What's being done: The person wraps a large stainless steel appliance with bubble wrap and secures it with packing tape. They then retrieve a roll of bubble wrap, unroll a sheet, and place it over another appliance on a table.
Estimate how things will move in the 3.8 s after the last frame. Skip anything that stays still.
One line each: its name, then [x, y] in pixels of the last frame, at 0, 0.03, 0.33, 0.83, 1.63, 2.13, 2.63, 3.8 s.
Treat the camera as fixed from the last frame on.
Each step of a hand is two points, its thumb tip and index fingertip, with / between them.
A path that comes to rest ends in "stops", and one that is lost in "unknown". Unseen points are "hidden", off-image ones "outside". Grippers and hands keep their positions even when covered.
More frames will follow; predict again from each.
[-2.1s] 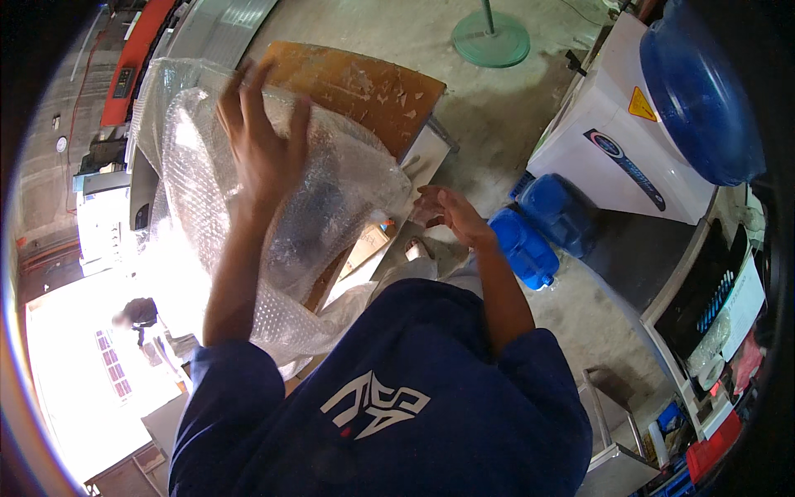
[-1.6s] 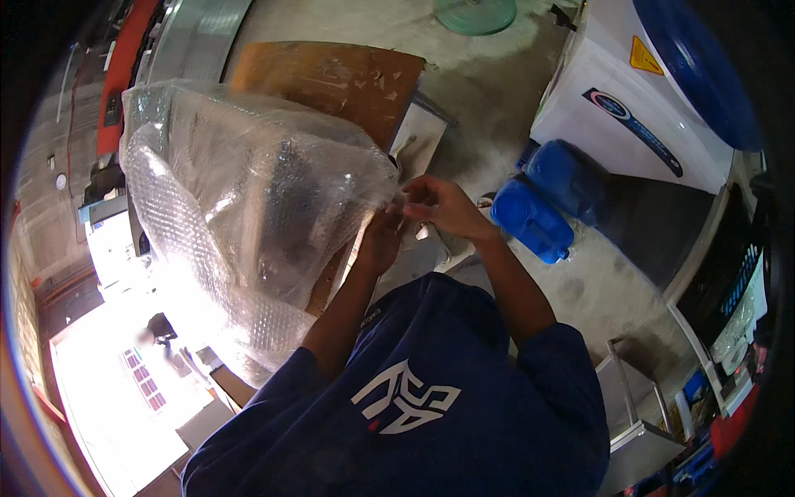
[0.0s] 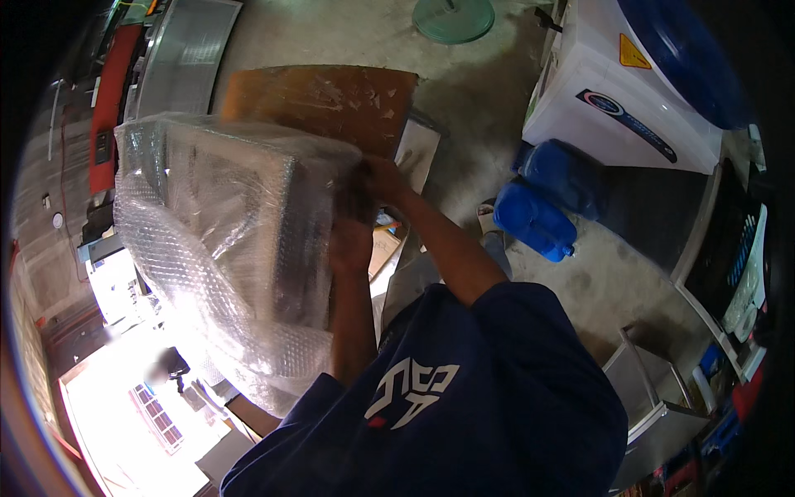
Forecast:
large clear bubble wrap sheet: [180, 280] [180, 280] [180, 280] [180, 280] [180, 280] [180, 280] [180, 280] [232, 319]
left hand: [342, 216]/[341, 193] [342, 217]/[341, 193] [373, 220]/[361, 199] [374, 205]/[368, 172] [415, 272]/[392, 246] [266, 405]/[251, 409] [253, 405]/[251, 406] [242, 347]/[243, 337]
right hand: [354, 177]/[356, 167] [353, 177]/[356, 167] [363, 161]/[369, 154] [377, 146]/[384, 143] [358, 146]/[338, 156] [371, 120]/[362, 129] [144, 163]/[168, 163] [174, 275]/[204, 206]

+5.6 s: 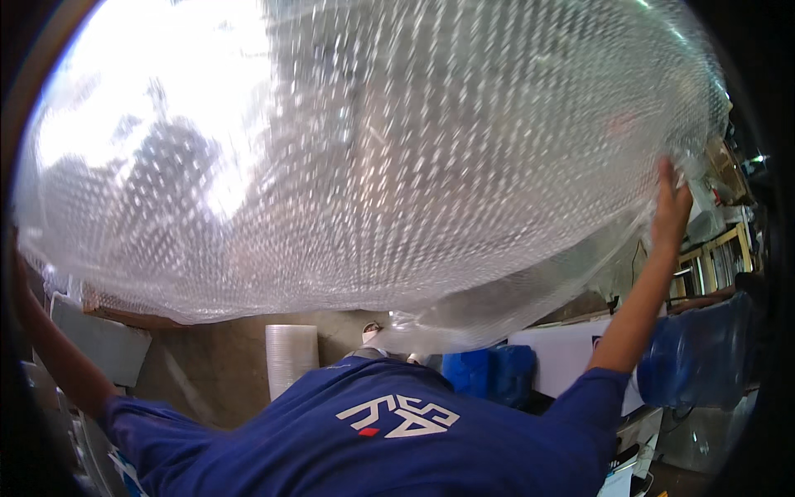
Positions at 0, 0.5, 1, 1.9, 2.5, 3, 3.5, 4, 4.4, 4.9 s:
large clear bubble wrap sheet: [366, 168] [360, 137] [399, 156] [402, 227] [416, 288] [418, 313] [434, 305] [408, 287] [414, 306] [377, 121]

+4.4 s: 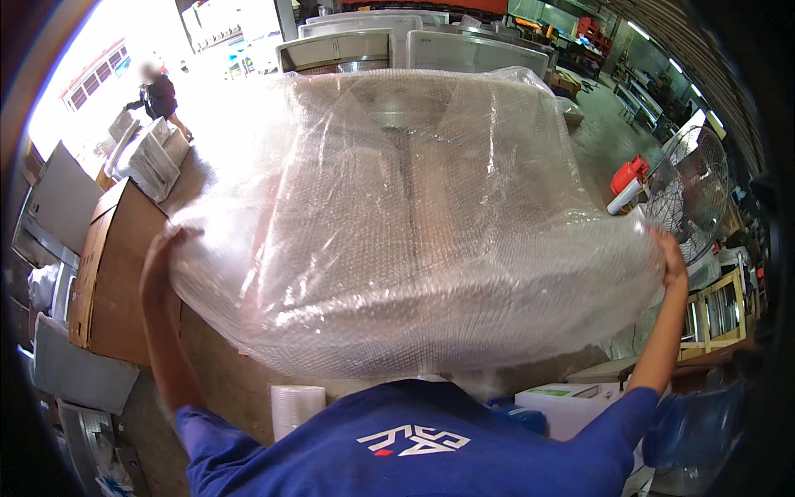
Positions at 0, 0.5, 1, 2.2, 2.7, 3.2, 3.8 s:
large clear bubble wrap sheet: [410, 230] [405, 62] [410, 137] [434, 222] [440, 229] [398, 223] [430, 236]
left hand: [179, 228]/[192, 230] [145, 47]/[160, 46] [163, 105]/[166, 113] [217, 265]/[222, 276] [202, 286]/[212, 294] [218, 302]/[199, 302] [217, 238]/[214, 245]
right hand: [653, 231]/[644, 228] [690, 84]/[683, 75] [682, 140]/[666, 137] [596, 262]/[594, 271] [600, 274]/[599, 280] [598, 296]/[611, 291] [597, 264]/[597, 272]

